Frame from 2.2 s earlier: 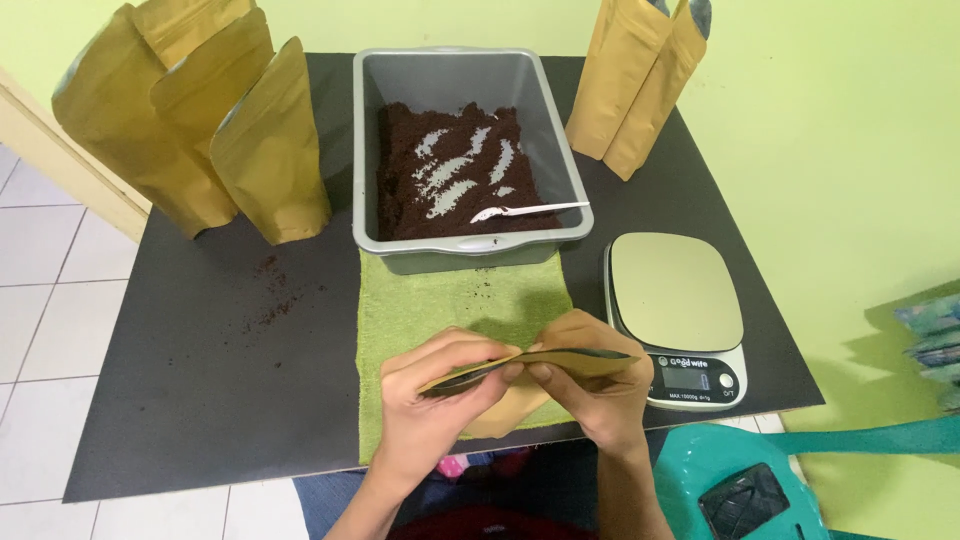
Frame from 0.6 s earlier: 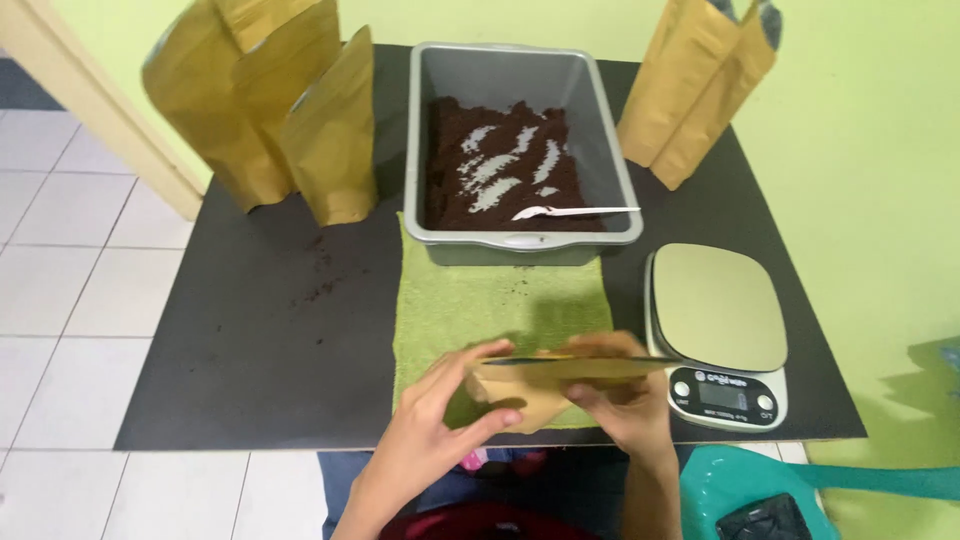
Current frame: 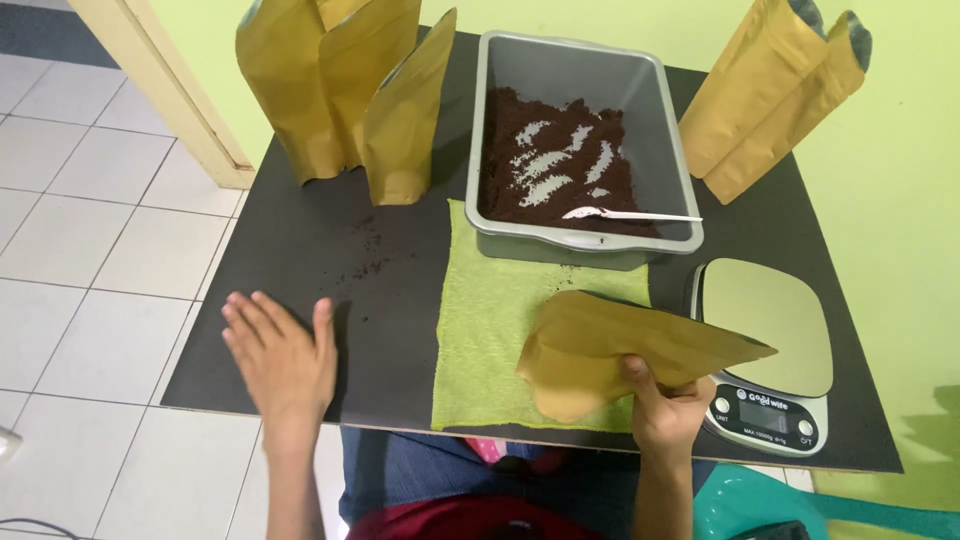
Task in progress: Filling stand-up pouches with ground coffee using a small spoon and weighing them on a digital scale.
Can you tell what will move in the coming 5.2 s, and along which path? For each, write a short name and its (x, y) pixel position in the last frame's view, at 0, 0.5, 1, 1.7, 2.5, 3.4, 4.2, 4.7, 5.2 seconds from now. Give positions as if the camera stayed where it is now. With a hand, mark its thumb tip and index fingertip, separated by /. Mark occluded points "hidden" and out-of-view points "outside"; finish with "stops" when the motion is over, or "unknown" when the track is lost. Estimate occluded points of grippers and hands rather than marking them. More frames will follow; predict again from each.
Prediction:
gold stand-up pouch: (622, 353) (613, 356) (608, 358) (611, 358) (624, 353) (367, 260) (325, 167) stops
gold stand-up pouch: (792, 111) (792, 111) (792, 111) (792, 111) (792, 111) (792, 111) (792, 111) (807, 111) (672, 328)
left hand: (324, 306)/(258, 295) (344, 228)/(318, 206) (382, 232)/(389, 215) (414, 263)/(413, 228) (517, 338)/(513, 291) (369, 285)/(360, 284) (372, 276)/(377, 281) (520, 338)/(531, 321) (639, 437)/(571, 293)
right hand: (631, 359)/(641, 340) (626, 359)/(639, 338) (622, 364)/(632, 344) (625, 365)/(637, 347) (641, 363)/(655, 347) (596, 352)/(605, 299) (749, 347)/(738, 315) (845, 90)/(873, 83) (747, 404)/(756, 406)

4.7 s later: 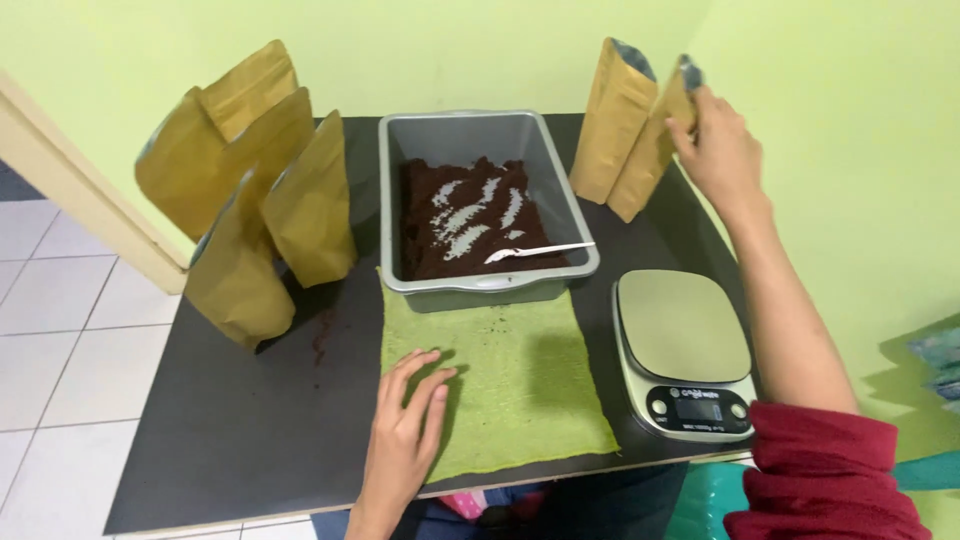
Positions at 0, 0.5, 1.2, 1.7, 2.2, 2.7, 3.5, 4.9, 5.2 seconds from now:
gold stand-up pouch: (657, 141) (575, 352) (472, 317) (567, 381) (551, 360) (591, 386) (578, 368) (600, 396) (599, 398)
small white plastic spoon: (535, 251) (535, 251) (535, 251) (493, 178) (443, 183) (487, 225) (497, 154) (472, 250) (450, 201)
left hand: (442, 393)/(452, 374) (568, 464)/(470, 342) (516, 390)/(414, 311) (524, 416)/(472, 333) (488, 373)/(477, 333) (529, 407)/(486, 336) (520, 394)/(480, 327) (522, 415)/(485, 334) (522, 411)/(485, 336)
right hand: (673, 122)/(694, 113) (635, 411)/(644, 410) (535, 243)/(531, 227) (507, 179)/(520, 179) (446, 176)/(458, 186) (526, 198)/(499, 205) (529, 135)/(525, 157) (487, 234)/(481, 257) (474, 199)/(476, 197)

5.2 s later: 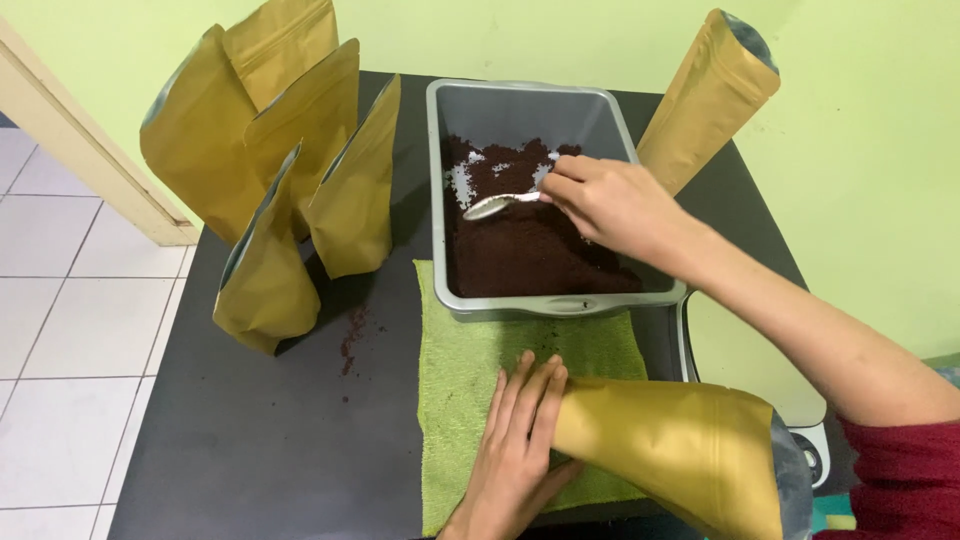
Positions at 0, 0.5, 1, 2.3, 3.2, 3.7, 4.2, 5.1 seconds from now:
gold stand-up pouch: (682, 450) (681, 443) (676, 438) (527, 375) (646, 426) (643, 425) (640, 425) (634, 430)
small white plastic spoon: (516, 198) (499, 255) (547, 149) (590, 144) (527, 170) (544, 206) (523, 186) (544, 197)
left hand: (588, 453)/(562, 372) (582, 453)/(562, 374) (593, 453)/(557, 375) (544, 422)/(450, 334) (566, 442)/(542, 364) (563, 433)/(536, 363) (569, 435)/(537, 364) (555, 431)/(536, 364)
right hand: (550, 201)/(550, 198) (538, 239)/(525, 245) (545, 163)/(577, 155) (609, 179)/(609, 177) (573, 161)/(557, 170) (575, 192)/(571, 199) (558, 174)/(545, 184) (576, 192)/(563, 191)

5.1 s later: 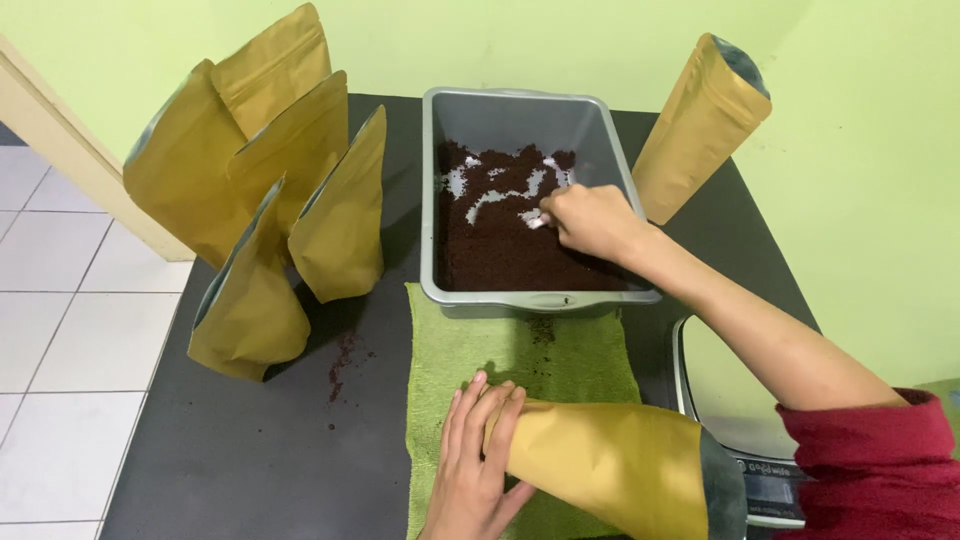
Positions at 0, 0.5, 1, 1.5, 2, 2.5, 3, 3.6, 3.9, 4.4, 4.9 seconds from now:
gold stand-up pouch: (622, 465) (626, 464) (627, 464) (616, 465) (617, 461) (507, 352) (508, 349) (514, 350) (518, 354) (506, 352) (609, 406)
small white plastic spoon: (537, 219) (538, 231) (519, 196) (548, 199) (515, 228) (546, 219) (621, 201) (650, 264) (607, 296) (590, 309) (565, 188)
left hand: (542, 463)/(521, 395) (542, 463)/(521, 397) (543, 467)/(518, 396) (543, 467)/(514, 395) (550, 469)/(513, 395) (516, 435)/(434, 373) (507, 427)/(440, 374) (511, 430)/(445, 377) (513, 432)/(447, 378) (515, 434)/(432, 378) (552, 469)/(495, 401)
right hand: (569, 214)/(557, 212) (556, 226)/(560, 229) (564, 197)/(544, 200) (583, 199)/(580, 197) (530, 222)/(533, 239) (563, 204)/(561, 228) (638, 186)/(650, 219) (679, 239)/(693, 275) (629, 277)/(623, 289) (632, 284)/(635, 298) (590, 185)/(600, 194)

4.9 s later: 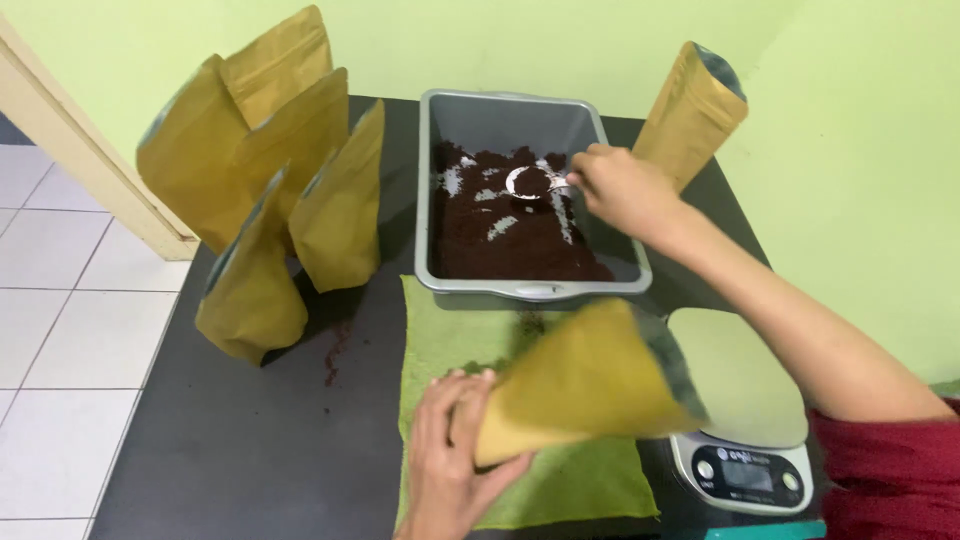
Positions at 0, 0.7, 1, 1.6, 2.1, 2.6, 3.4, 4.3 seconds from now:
gold stand-up pouch: (588, 384) (572, 366) (511, 341) (490, 336) (500, 341) (497, 337) (500, 340) (579, 379)
small white plastic spoon: (552, 181) (503, 235) (521, 224) (608, 192) (610, 261) (554, 278) (615, 187) (493, 245)
left hand: (534, 445)/(479, 377) (526, 429)/(470, 368) (508, 424)/(435, 362) (488, 411)/(419, 363) (494, 415)/(429, 367) (497, 415)/(424, 366) (493, 419)/(428, 374) (514, 440)/(480, 382)
right hand: (575, 178)/(585, 187) (518, 224)/(517, 242) (536, 210)/(534, 234) (634, 175)/(647, 209) (639, 236)/(649, 269) (623, 260)/(584, 265) (655, 188)/(653, 195) (507, 230)/(511, 246)

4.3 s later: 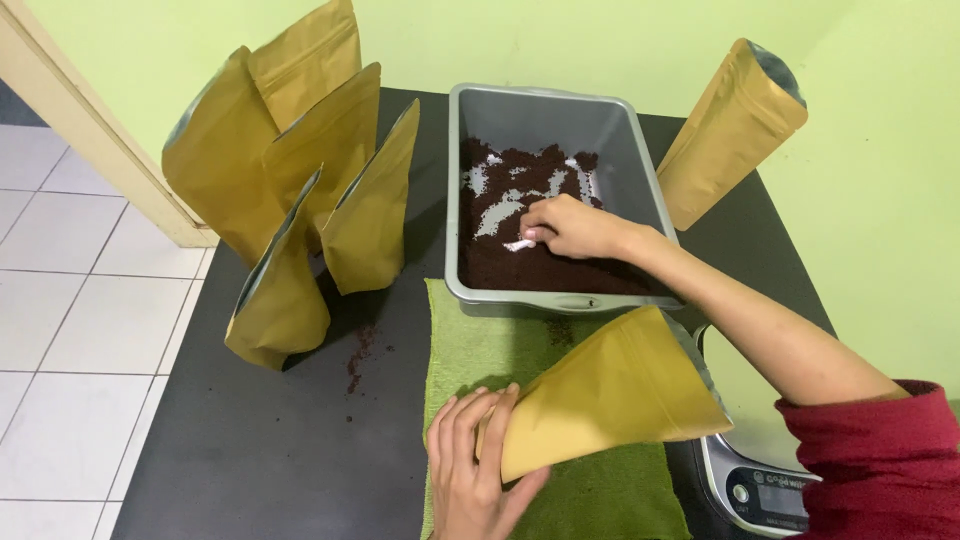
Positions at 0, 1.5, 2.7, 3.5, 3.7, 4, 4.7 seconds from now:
gold stand-up pouch: (618, 393) (530, 354) (529, 357) (623, 407) (614, 392) (547, 358) (516, 353)
small white plastic spoon: (521, 245) (673, 258) (660, 210) (553, 262) (547, 262) (570, 238) (665, 215)
left hand: (547, 453)/(513, 392) (524, 430)/(455, 384) (521, 433)/(449, 388) (555, 469)/(518, 400) (549, 459)/(500, 394) (531, 445)/(453, 384) (515, 436)/(439, 387)
right hand: (535, 229)/(539, 246) (702, 234)/(721, 267) (710, 211)/(710, 216) (574, 249)/(567, 265) (562, 248)/(558, 266) (585, 223)/(583, 242) (691, 197)/(682, 221)

